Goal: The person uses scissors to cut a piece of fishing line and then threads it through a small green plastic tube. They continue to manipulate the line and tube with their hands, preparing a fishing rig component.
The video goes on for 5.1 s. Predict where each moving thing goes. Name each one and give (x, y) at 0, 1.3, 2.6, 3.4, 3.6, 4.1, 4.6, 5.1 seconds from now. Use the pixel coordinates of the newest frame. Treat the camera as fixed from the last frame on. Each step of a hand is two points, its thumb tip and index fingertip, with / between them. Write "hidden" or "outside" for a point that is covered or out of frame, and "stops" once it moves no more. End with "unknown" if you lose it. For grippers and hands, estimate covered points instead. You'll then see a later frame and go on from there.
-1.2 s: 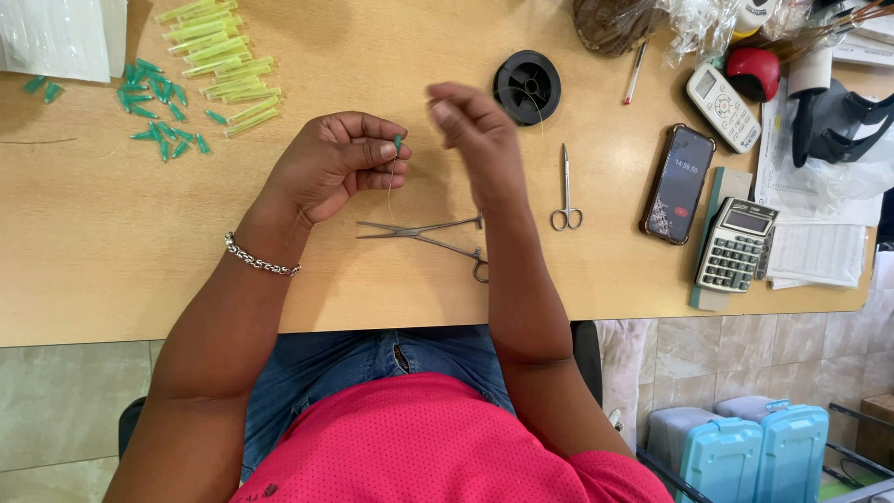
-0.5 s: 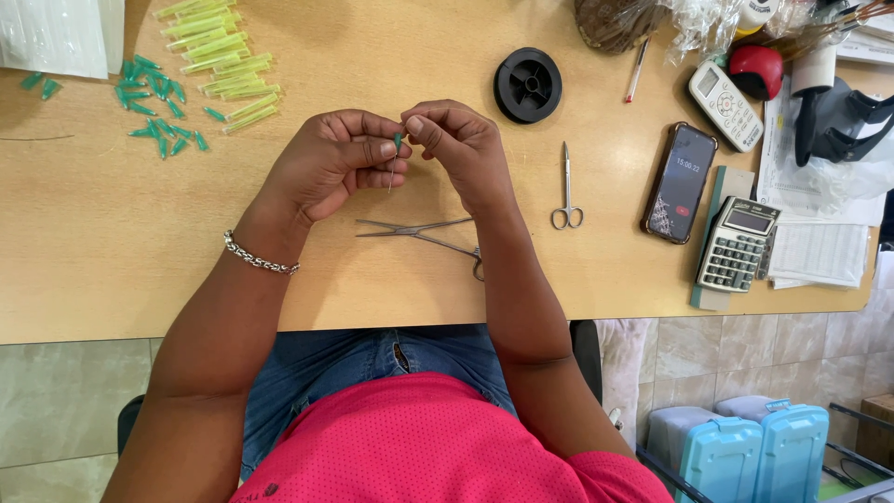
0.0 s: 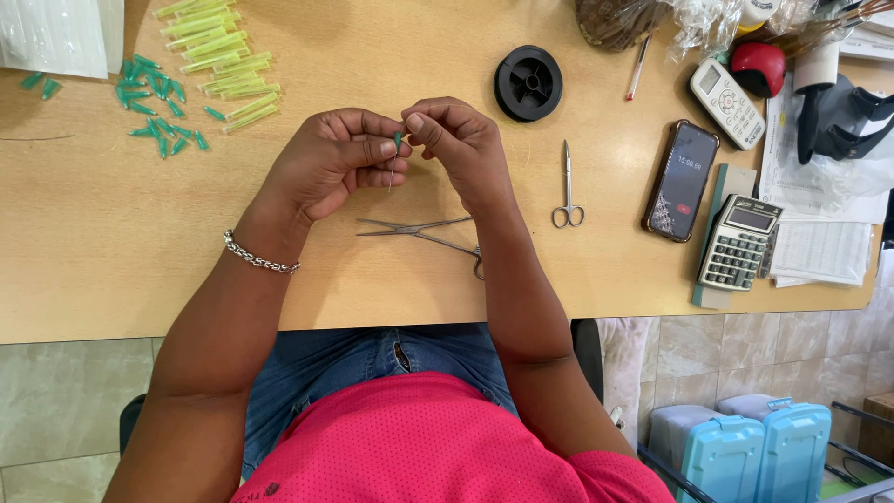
needle with green plastic hub: (395, 154) (395, 154) (348, 95) (350, 95) (360, 102) (379, 116) (388, 115) (390, 120)
long steel forceps: (425, 231) (425, 231) (430, 238) (452, 238) (400, 225) (392, 195) (401, 189) (405, 194)
thin fishing line piece: (409, 136) (409, 136) (316, 38) (302, 43) (308, 47) (323, 56) hidden hidden
left hand: (397, 147)/(401, 132) (397, 148)/(400, 133) (332, 98)/(318, 84) (339, 102)/(319, 90) (350, 111)/(329, 99) (370, 126)/(353, 114) (379, 127)/(385, 111) (379, 123)/(384, 123)
right hand: (409, 119)/(408, 124) (410, 119)/(410, 125) (485, 270)/(471, 226) (418, 327)/(442, 281) (393, 318)/(395, 278) (376, 283)/(393, 266) (373, 269)/(407, 260) (393, 276)/(407, 270)

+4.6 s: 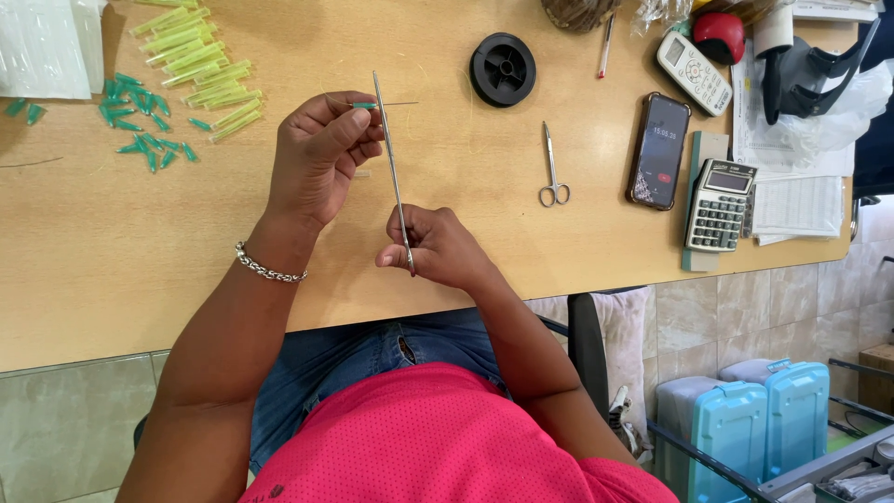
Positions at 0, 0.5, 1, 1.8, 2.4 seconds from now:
needle with green plastic hub: (374, 106) (377, 112) (376, 113) (356, 97) (359, 103)
long steel forceps: (394, 179) (398, 183) (387, 183) (409, 201) (383, 234)
left hand: (367, 118)/(371, 103) (367, 115)/(371, 115) (367, 116)/(362, 123) (349, 101)/(355, 101) (348, 105)/(362, 108)
right hand: (374, 259)/(406, 249) (394, 264)/(406, 259) (368, 258)/(392, 255) (393, 287)/(420, 248) (417, 202)/(412, 198)

